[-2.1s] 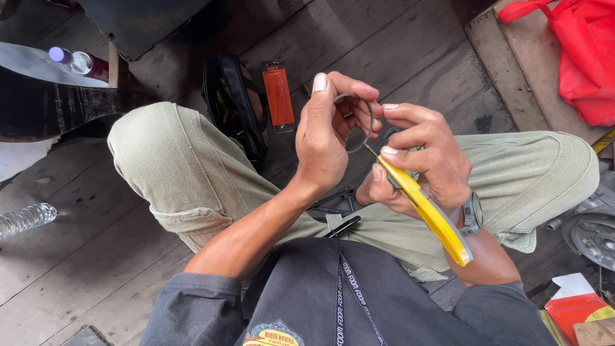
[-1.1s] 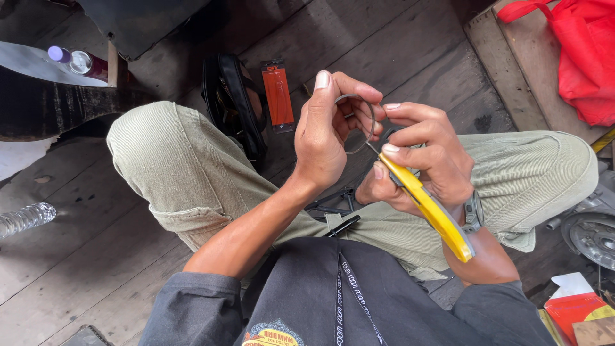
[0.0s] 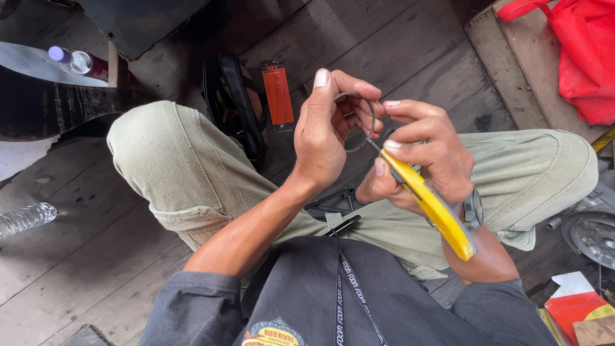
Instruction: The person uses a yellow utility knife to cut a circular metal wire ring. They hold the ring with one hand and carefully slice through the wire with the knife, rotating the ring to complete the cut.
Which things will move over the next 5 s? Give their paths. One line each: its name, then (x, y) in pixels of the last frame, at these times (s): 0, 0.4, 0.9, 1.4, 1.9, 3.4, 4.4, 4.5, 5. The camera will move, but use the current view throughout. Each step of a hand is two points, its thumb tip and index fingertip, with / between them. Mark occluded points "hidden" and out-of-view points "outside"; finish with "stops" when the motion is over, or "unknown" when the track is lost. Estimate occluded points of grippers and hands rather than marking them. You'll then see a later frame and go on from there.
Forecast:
yellow utility knife: (430, 203) (427, 206) (429, 206) (427, 206) (431, 204) (427, 205) (431, 203) (436, 194) (442, 193)
left hand: (322, 75)/(376, 99) (322, 74)/(377, 99) (322, 75)/(377, 100) (321, 74)/(376, 100) (323, 72)/(379, 101) (331, 75)/(370, 99) (336, 75)/(373, 107) stops
right hand: (383, 156)/(393, 155) (374, 161)/(389, 159) (374, 165)/(389, 160) (374, 166)/(391, 161) (377, 160)/(391, 159) (379, 160)/(392, 157) (376, 159)/(391, 158) (384, 149)/(400, 145) (387, 152)/(400, 145)

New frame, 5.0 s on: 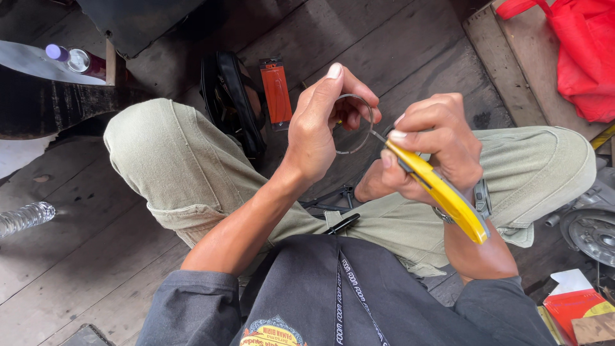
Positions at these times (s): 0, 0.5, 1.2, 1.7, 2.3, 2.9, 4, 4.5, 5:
yellow utility knife: (440, 189) (448, 185) (472, 176) (462, 169) (454, 175) (495, 159) (496, 156) (455, 198) (455, 199)
thin metal wire ring: (348, 124) (350, 126) (353, 118) (366, 121) (384, 124) (415, 147) (420, 149) (413, 144) (412, 142)
left hand: (338, 68)/(376, 106) (344, 68)/(378, 113) (351, 94)/(379, 83) (399, 105)/(381, 76) (412, 120)/(381, 79) (407, 177)/(432, 103) (402, 188)/(437, 113) (398, 188)/(426, 108) (397, 188)/(426, 106)
right hand: (385, 148)/(398, 141) (386, 149)/(402, 141) (412, 132)/(431, 126) (398, 129)/(422, 122) (398, 132)/(417, 126) (424, 125)/(445, 118) (419, 140)/(440, 122) (404, 164)/(422, 148) (398, 162)/(422, 147)

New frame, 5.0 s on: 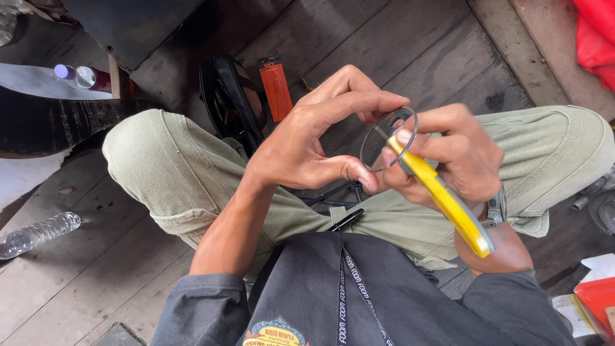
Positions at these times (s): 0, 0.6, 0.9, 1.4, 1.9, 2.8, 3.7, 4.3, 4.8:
yellow utility knife: (442, 195) (450, 194) (449, 203) (449, 201) (463, 200) (462, 201) (461, 206) (451, 206) (448, 203)
thin metal wire ring: (389, 139) (389, 142) (388, 143) (389, 145) (391, 150) (390, 156) (391, 157) (391, 152) (392, 147)
left hand: (374, 188)/(403, 100) (370, 186)/(405, 105) (371, 186)/(405, 105) (368, 190)/(406, 109) (372, 191)/(409, 113) (369, 192)/(408, 118) (370, 191)/(411, 121) (374, 197)/(409, 114) (375, 194)/(406, 110)
right hand: (382, 159)/(404, 143) (381, 152)/(405, 144) (378, 165)/(399, 159) (381, 163)/(398, 148) (382, 173)/(399, 157) (383, 174)/(398, 165) (385, 182)/(401, 171) (387, 175)/(402, 158) (382, 158)/(404, 156)

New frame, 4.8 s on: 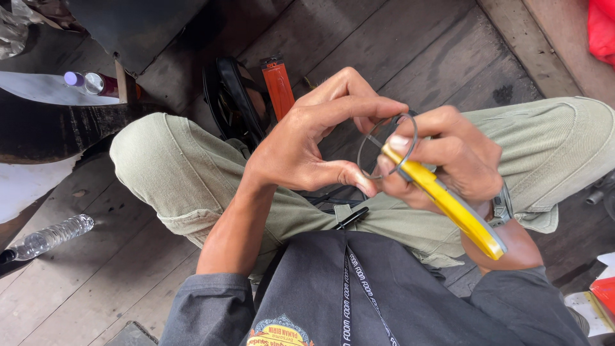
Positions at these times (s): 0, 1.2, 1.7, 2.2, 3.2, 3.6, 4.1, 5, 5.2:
yellow utility knife: (447, 200) (436, 198) (434, 184) (432, 193) (437, 193) (442, 190) (431, 192) (439, 190) (439, 190)
left hand: (371, 193)/(402, 107) (378, 185)/(395, 102) (379, 182)/(390, 102) (380, 185)/(392, 108) (381, 184)/(393, 108) stops
right hand: (379, 156)/(401, 153) (371, 169)/(398, 149) (376, 149)/(400, 133) (378, 163)/(395, 146) (367, 162)/(400, 148) (380, 163)/(401, 145) (362, 165)/(395, 146) (378, 154)/(401, 144) (380, 151)/(400, 139)

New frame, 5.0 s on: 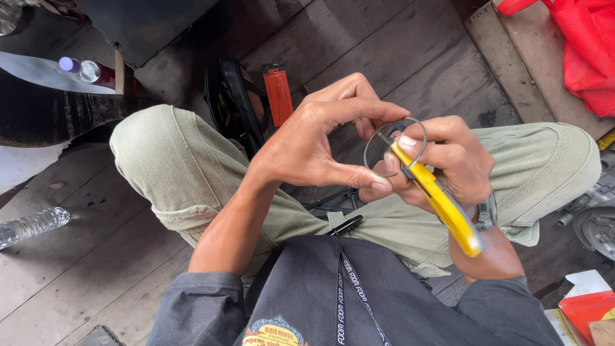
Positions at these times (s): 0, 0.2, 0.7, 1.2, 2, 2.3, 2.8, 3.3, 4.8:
yellow utility knife: (440, 196) (440, 196) (445, 197) (438, 198) (442, 202) (440, 197) (436, 205) (441, 201) (458, 187)
thin metal wire ring: (395, 147) (394, 145) (394, 148) (394, 147) (393, 150) (391, 150) (392, 152) (392, 154) (394, 124)
left hand: (390, 184)/(406, 116) (387, 182)/(406, 114) (387, 186)/(407, 115) (386, 183)/(405, 115) (380, 188)/(407, 117) (376, 190)/(407, 116) (364, 189)/(409, 118) (362, 188)/(411, 119) (381, 167)/(413, 87)
right hand: (383, 159)/(407, 151) (386, 156)/(406, 146) (386, 172)/(409, 153) (380, 155)/(404, 151) (382, 157)/(402, 156) (383, 168)/(406, 153) (379, 162)/(402, 159) (384, 171)/(405, 158) (388, 149)/(408, 140)

